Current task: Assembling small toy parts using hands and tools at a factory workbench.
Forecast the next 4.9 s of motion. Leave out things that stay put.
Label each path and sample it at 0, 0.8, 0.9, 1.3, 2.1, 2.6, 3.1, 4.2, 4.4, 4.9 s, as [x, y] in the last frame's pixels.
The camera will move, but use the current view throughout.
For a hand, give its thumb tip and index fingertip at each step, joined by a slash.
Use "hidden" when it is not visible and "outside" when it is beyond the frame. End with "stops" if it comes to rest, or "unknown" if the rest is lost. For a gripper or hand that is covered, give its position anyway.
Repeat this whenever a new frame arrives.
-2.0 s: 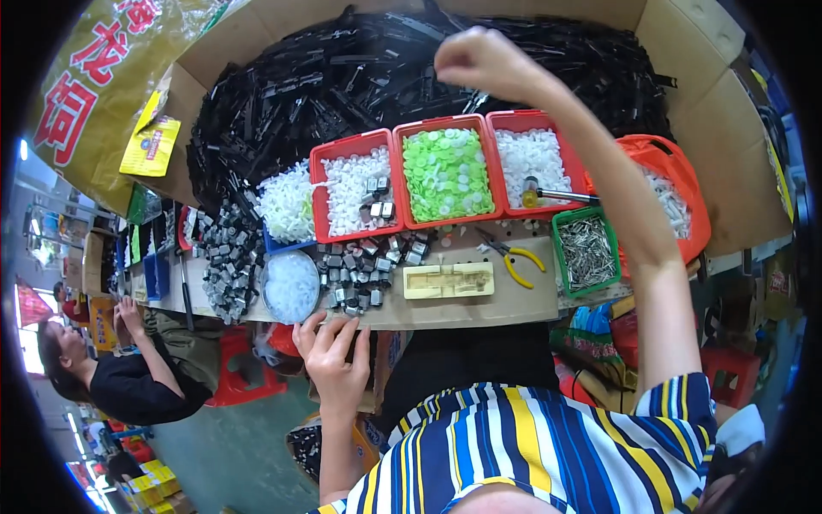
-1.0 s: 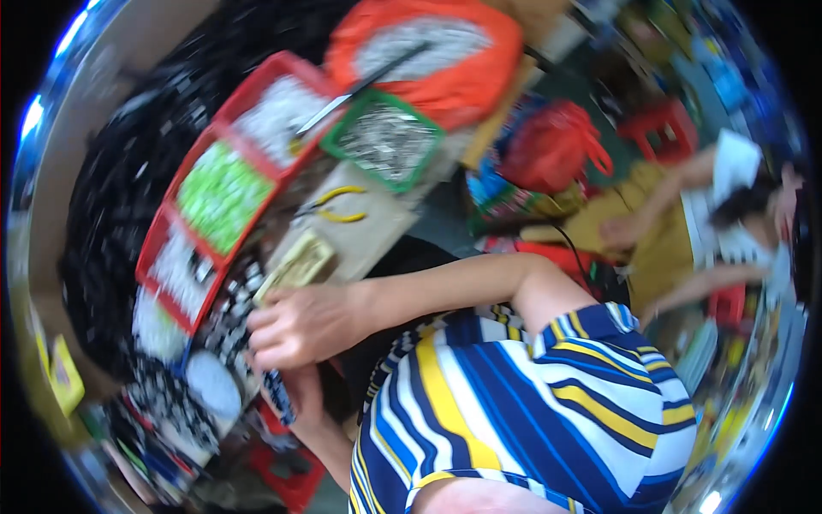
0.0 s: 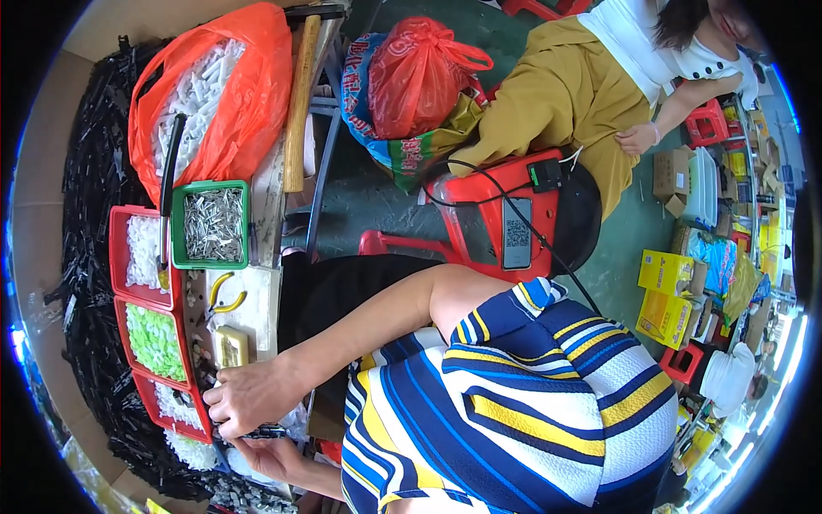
black plastic toy chassis: [263, 432] [262, 429] [262, 429] [261, 428] [260, 423] [261, 427] [258, 422] [236, 407] [232, 380] [235, 378]
right hand: [248, 426]/[240, 423] [245, 423]/[237, 421] [245, 422]/[236, 420] [244, 422]/[235, 420] [248, 417]/[232, 415] [242, 419]/[235, 415] [239, 416]/[232, 411] [252, 384]/[243, 386] [244, 360]/[238, 365] [245, 357]/[237, 363]

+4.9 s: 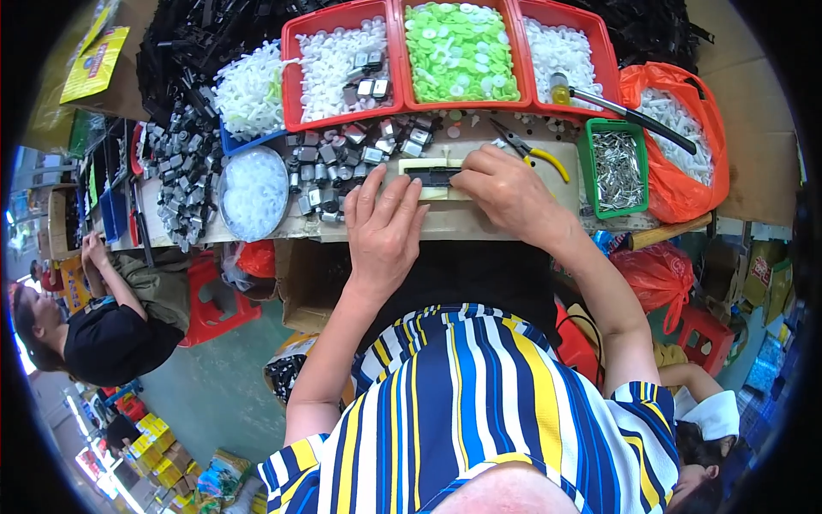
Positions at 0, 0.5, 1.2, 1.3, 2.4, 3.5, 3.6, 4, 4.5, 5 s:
black plastic toy chassis: [441, 177] [468, 176] [444, 177] [447, 176] [438, 177] [445, 180] stops
small silver motor: hidden [355, 199] [418, 179] [421, 177] hidden [420, 176] stops
small white plastic gear: hidden hidden hidden hidden hidden [339, 82] [367, 102] [375, 121] [368, 95] [429, 141]
thin metal axle pin: hidden hidden hidden hidden hidden [573, 150] [521, 146] [416, 137] [415, 129] [440, 144]
left hand: [416, 210]/[416, 184] [349, 226]/[344, 206] [350, 223]/[347, 202] [363, 219]/[358, 195] [414, 200]/[417, 175] [337, 88]/[335, 79] [356, 101]/[354, 91] [364, 121]/[371, 106] [352, 100]/[355, 92] [415, 145]/[418, 134]
right hand: [473, 193]/[462, 181] [384, 210]/[371, 198] [428, 192]/[430, 176] [437, 188]/[439, 170] [442, 185]/[443, 168] [578, 159]/[579, 149] [534, 160]/[532, 149] [437, 144]/[431, 133] [431, 137]/[431, 127] [456, 151]/[456, 141]

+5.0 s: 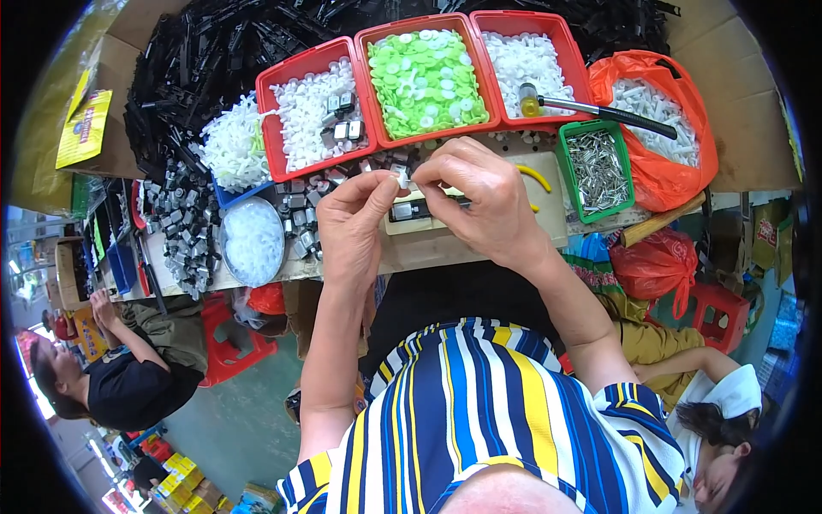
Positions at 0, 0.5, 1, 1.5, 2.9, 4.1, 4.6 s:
black plastic toy chassis: [424, 208] [424, 208] [424, 208] [432, 207] [422, 204] [440, 206] [440, 206]
small white plastic gear: [402, 179] [421, 199] [433, 217] [422, 208] hidden hidden hidden
thin metal axle pin: [411, 181] [424, 205] [435, 214] hidden hidden hidden hidden
left hand: [389, 184]/[392, 173] [406, 204]/[411, 195] [434, 226]/[427, 205] [422, 229]/[413, 202] [428, 235]/[425, 213] [395, 203]/[397, 189] [445, 115]/[441, 104]
right hand: [428, 185]/[425, 177] [427, 214]/[438, 201] [446, 219]/[449, 207] [442, 209]/[443, 200] [438, 206]/[436, 202] [594, 160]/[597, 150] [595, 155]/[598, 152]

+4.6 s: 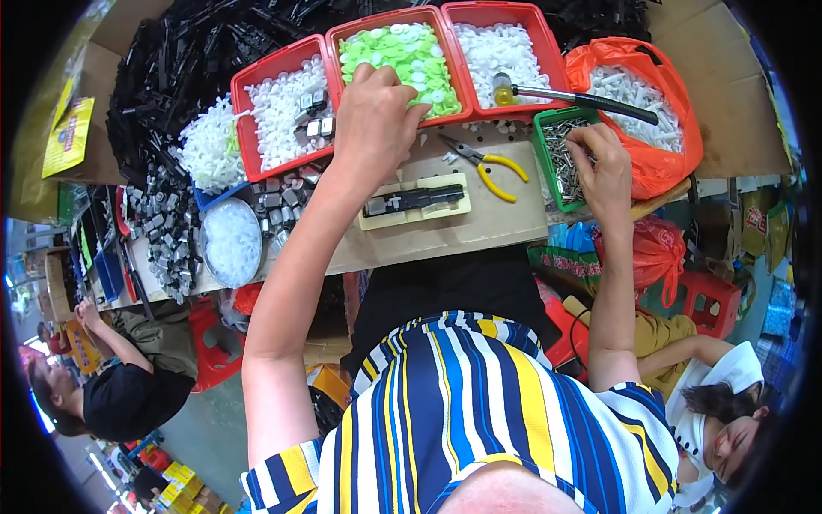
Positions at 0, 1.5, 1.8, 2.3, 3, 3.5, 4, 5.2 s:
flat pale plastic gear: hidden [447, 174] [436, 193] [424, 203] [422, 195] hidden hidden hidden
thin metal axle pin: hidden [457, 174] [440, 195] [425, 199] hidden hidden hidden hidden
left hand: [417, 108]/[413, 97] [436, 189]/[436, 173] [436, 211]/[430, 188] [431, 216]/[419, 194] [402, 224]/[391, 201] [399, 181]/[396, 165] [405, 105]/[400, 96] [419, 174]/[412, 169]
right hand: [573, 143]/[576, 139] [457, 184]/[463, 168] [446, 197]/[450, 186] [434, 208]/[436, 197] [437, 194]/[440, 187] [499, 188]/[497, 179] [573, 160]/[575, 153] [439, 178]/[441, 167]

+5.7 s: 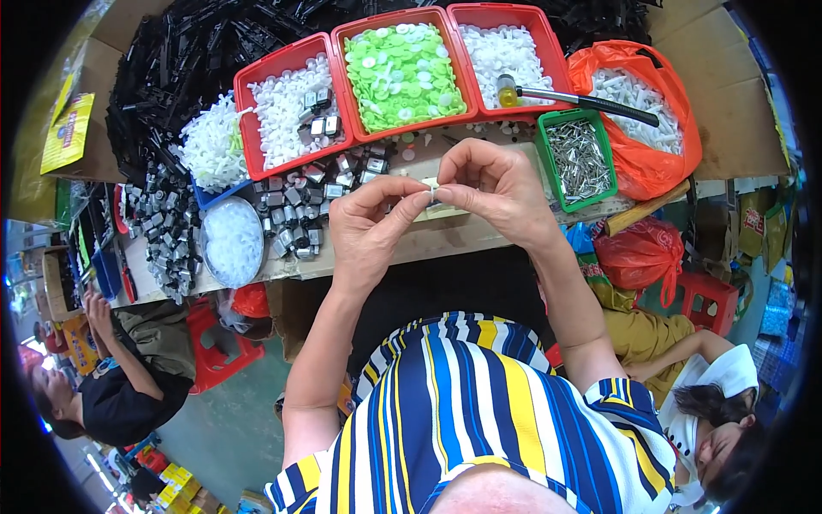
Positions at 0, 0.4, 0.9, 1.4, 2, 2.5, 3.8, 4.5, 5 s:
black plastic toy chassis: [419, 199] [414, 199] [410, 200] [404, 199] [408, 199] [399, 203] [441, 191] [413, 197] [411, 197]
flat pale plastic gear: [432, 185] [420, 191] [401, 201] [402, 201] [407, 201] hidden [439, 215] [414, 200] [416, 200]
thin metal axle pin: [433, 190] [422, 194] [408, 201] hidden hidden hidden [443, 216] hidden hidden
left hand: [423, 198]/[422, 185] [410, 197]/[409, 188] [398, 221]/[388, 214] [400, 231]/[407, 209] [393, 238]/[405, 209] [385, 235]/[390, 210] [440, 231]/[436, 198] [418, 231]/[416, 207] [418, 229]/[420, 209]
right hand: [437, 192]/[439, 181] [427, 203]/[436, 190] [426, 200]/[426, 191] [422, 203]/[422, 195] [424, 208]/[422, 200] [423, 204]/[421, 201] [452, 219]/[454, 208] [434, 200]/[433, 192] [431, 199]/[429, 191]

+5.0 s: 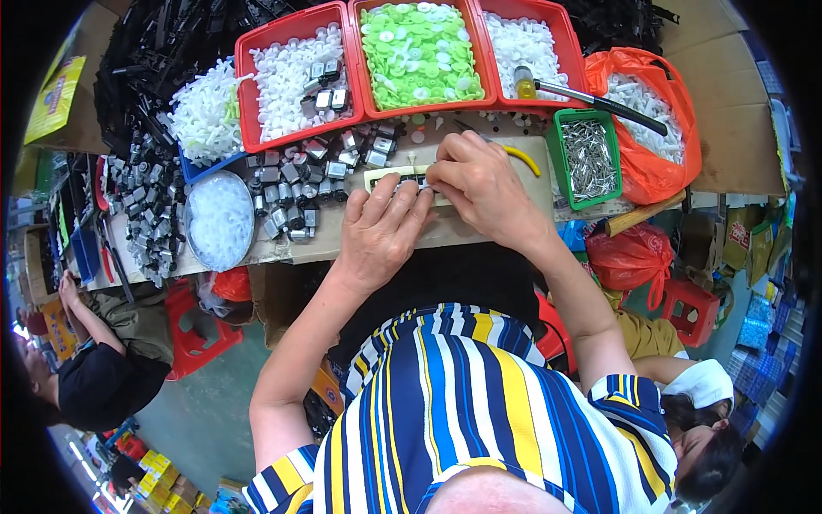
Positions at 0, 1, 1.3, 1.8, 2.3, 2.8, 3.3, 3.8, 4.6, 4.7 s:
small mallet with yellow head and black grip: [591, 100] [585, 99] [586, 104] [605, 115] [619, 126] stops
white plastic sleeve piece: hidden hidden hidden hidden hidden hidden [656, 95] [647, 87] [614, 85] [614, 86]
white plastic stem piece: hidden hidden hidden hidden hidden hidden [177, 75] [177, 163] [226, 221] [220, 222]
left hand: [421, 216]/[426, 194] [418, 213]/[418, 192] [417, 214]/[419, 193] [413, 214]/[415, 193] [343, 201]/[337, 179] [248, 82]/[238, 72] [159, 60]/[165, 62] [176, 173]/[174, 159] [223, 232]/[228, 221] [218, 229]/[218, 221]
right hand: [439, 185]/[438, 177] [608, 119]/[612, 94] [620, 127]/[624, 113] [629, 148]/[638, 141] [647, 104]/[652, 100] [651, 99]/[652, 95] [654, 96]/[653, 90] [649, 90]/[645, 78] [615, 90]/[614, 80] [613, 91]/[612, 80]

